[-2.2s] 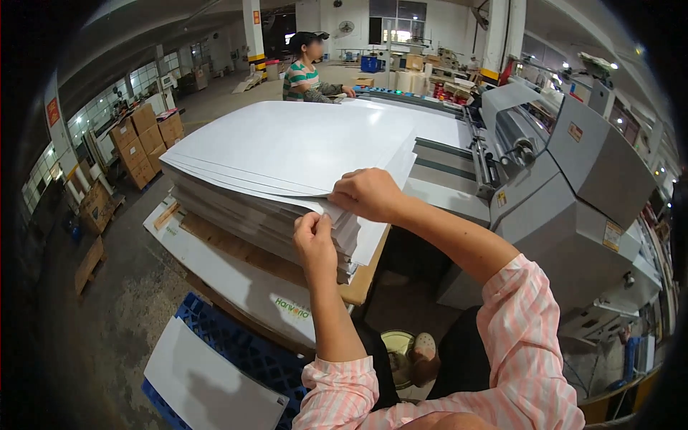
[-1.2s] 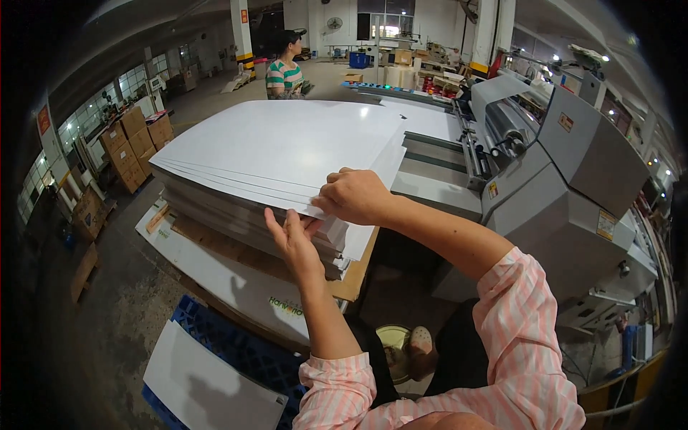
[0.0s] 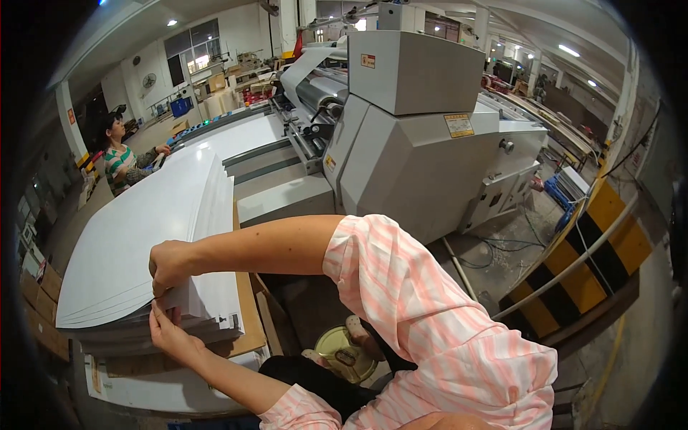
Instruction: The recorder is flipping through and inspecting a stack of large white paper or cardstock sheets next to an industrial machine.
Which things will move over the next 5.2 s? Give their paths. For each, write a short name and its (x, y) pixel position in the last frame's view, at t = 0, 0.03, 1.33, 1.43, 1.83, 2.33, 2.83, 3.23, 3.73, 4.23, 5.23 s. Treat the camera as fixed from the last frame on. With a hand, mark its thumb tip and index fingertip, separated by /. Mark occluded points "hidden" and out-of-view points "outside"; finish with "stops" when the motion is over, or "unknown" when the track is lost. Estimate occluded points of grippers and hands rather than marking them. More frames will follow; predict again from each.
bunch of large white sheets: (145, 236) (145, 236) (106, 275) stops
left hand: (150, 302)/(157, 296) (151, 302)/(157, 296) (164, 290)/(173, 283) (168, 291)/(174, 285) (176, 296)/(156, 295) (166, 304)/(154, 300) (199, 311)/(179, 303) (196, 307)/(178, 302) (175, 293)/(149, 304) (159, 308)/(157, 304) (161, 294)/(172, 293)
right hand: (160, 296)/(165, 288) (160, 293)/(165, 286) (173, 280)/(168, 276) (165, 269)/(159, 267) (171, 276)/(171, 273) (176, 295)/(171, 286) (151, 273)/(149, 271) (152, 270)/(154, 267) (170, 274)/(167, 272) (165, 288)/(168, 283) (169, 271)/(171, 268)

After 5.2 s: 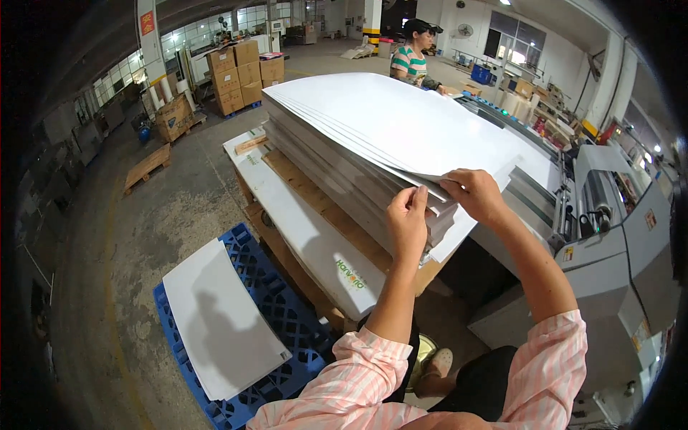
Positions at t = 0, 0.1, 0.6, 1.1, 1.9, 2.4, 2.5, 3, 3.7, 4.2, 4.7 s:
bunch of large white sheets: (396, 124) (395, 123) (388, 120) (362, 99) (380, 125) (384, 101) (386, 118) (393, 124) (393, 124) (394, 124) (377, 111)
left hand: (423, 186)/(425, 194) (423, 185)/(427, 193) (422, 188)/(423, 200) (433, 194)/(432, 204) (436, 195)/(432, 197) (432, 201)/(431, 191) (433, 200)/(432, 191) (399, 190)/(394, 182) (420, 194)/(399, 183) (425, 189)/(427, 191) (437, 193)/(438, 207)
right hand: (445, 183)/(445, 182) (444, 186)/(446, 187) (436, 179)/(441, 178) (461, 140)/(468, 143) (448, 190)/(448, 185) (464, 153)/(461, 150) (456, 178)/(455, 176) (456, 197)/(441, 187) (437, 183)/(443, 187) (442, 178)/(445, 182) (453, 178)/(452, 170)

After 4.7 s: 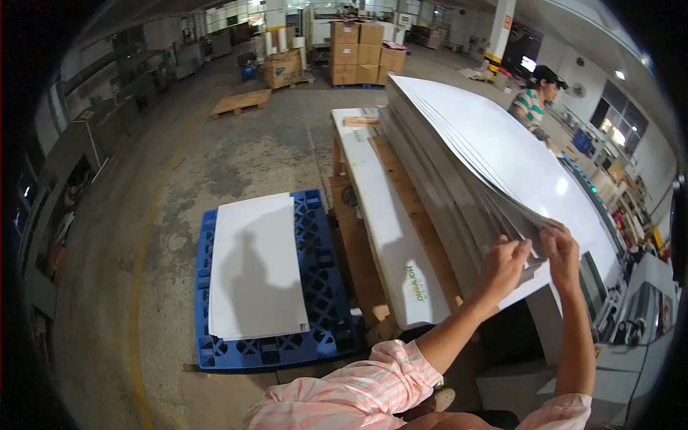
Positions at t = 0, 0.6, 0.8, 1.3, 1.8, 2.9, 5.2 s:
bunch of large white sheets: (500, 145) (489, 149) (492, 151) (501, 135) (513, 160) (512, 162) (497, 142)
left hand: (525, 243)/(519, 256) (520, 251)/(515, 249) (523, 250)/(518, 247) (522, 248)/(520, 235) (512, 237)/(492, 212) (514, 233)/(497, 217) (525, 245)/(518, 254)
right hand: (542, 236)/(543, 228) (540, 244)/(538, 233) (540, 252)/(537, 238) (565, 207)/(554, 210) (543, 254)/(535, 231) (540, 242)/(548, 237) (553, 222)/(550, 215)

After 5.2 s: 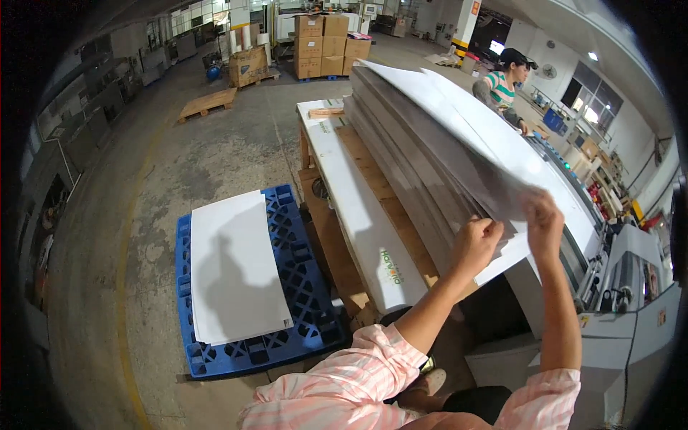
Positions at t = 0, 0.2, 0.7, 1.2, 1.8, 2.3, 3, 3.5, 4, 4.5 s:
bunch of large white sheets: (462, 124) (460, 134) (465, 128) (466, 135) (504, 160) (503, 157) (502, 150) (509, 160) (512, 166) (508, 162)
left hand: (497, 223)/(491, 232) (488, 229)/(483, 230) (496, 214)/(496, 214) (496, 225)/(495, 235) (469, 208)/(469, 206) (456, 177)/(455, 181) (448, 148)/(443, 153) (453, 166)/(448, 168) (461, 189)/(454, 182) (455, 183)/(450, 177)
right hand: (525, 199)/(522, 192) (503, 216)/(501, 209) (505, 220)/(508, 207) (500, 233)/(499, 221) (500, 372)/(505, 368) (499, 384)/(501, 383) (501, 380)/(501, 377) (496, 389)/(497, 386) (488, 383)/(489, 386) (488, 380)/(489, 383)

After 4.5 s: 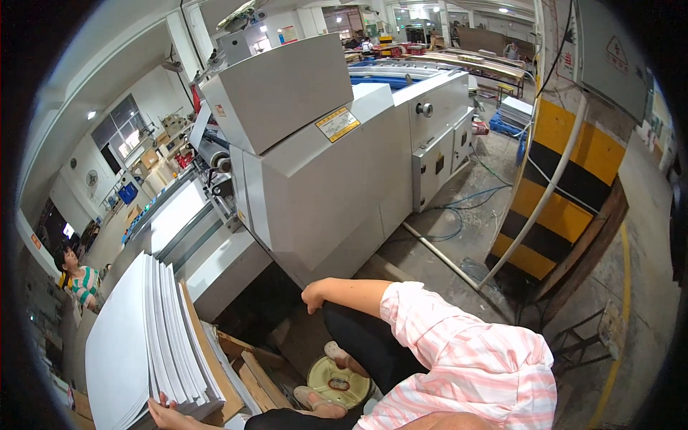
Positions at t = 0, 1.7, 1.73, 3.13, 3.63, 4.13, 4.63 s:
bunch of large white sheets: (118, 344) (118, 361) (118, 368) (115, 411) (113, 398) (112, 391) (93, 386)
left hand: (146, 398)/(146, 396) (156, 402)/(156, 398) (156, 401)/(156, 397) (153, 384)/(156, 378) (150, 401)/(149, 400) (155, 397)/(155, 399) (151, 396)/(157, 392)
right hand: (312, 314)/(317, 308) (387, 392)/outside (363, 393)/outside (149, 373)/(147, 371) (156, 371)/(157, 367) (147, 381)/(152, 375) (113, 356)/(114, 354)

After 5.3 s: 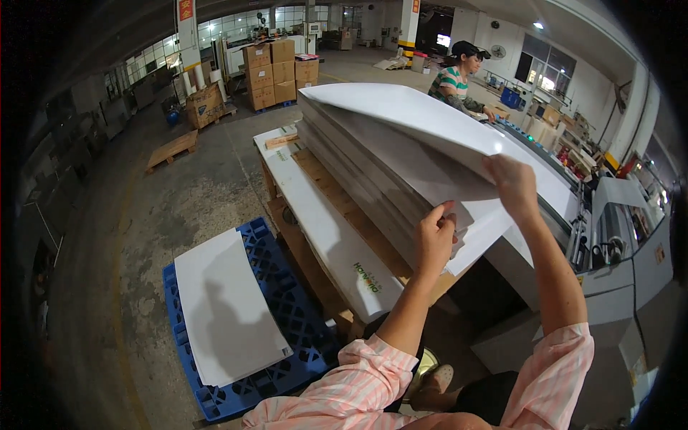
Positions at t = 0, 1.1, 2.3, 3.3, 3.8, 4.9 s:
bunch of large white sheets: (414, 116) (424, 138) (425, 140) (412, 136) (420, 120) (429, 143)
left hand: (458, 212)/(455, 204) (450, 206)/(423, 196) (450, 209)/(454, 221) (457, 213)/(458, 216) (453, 218)/(456, 211) (434, 207)/(431, 200)
right hand: (487, 171)/(486, 169) (469, 208)/(469, 199) (466, 205)/(465, 207) (466, 208)/(466, 206) (483, 176)/(485, 177) (455, 214)/(463, 213)

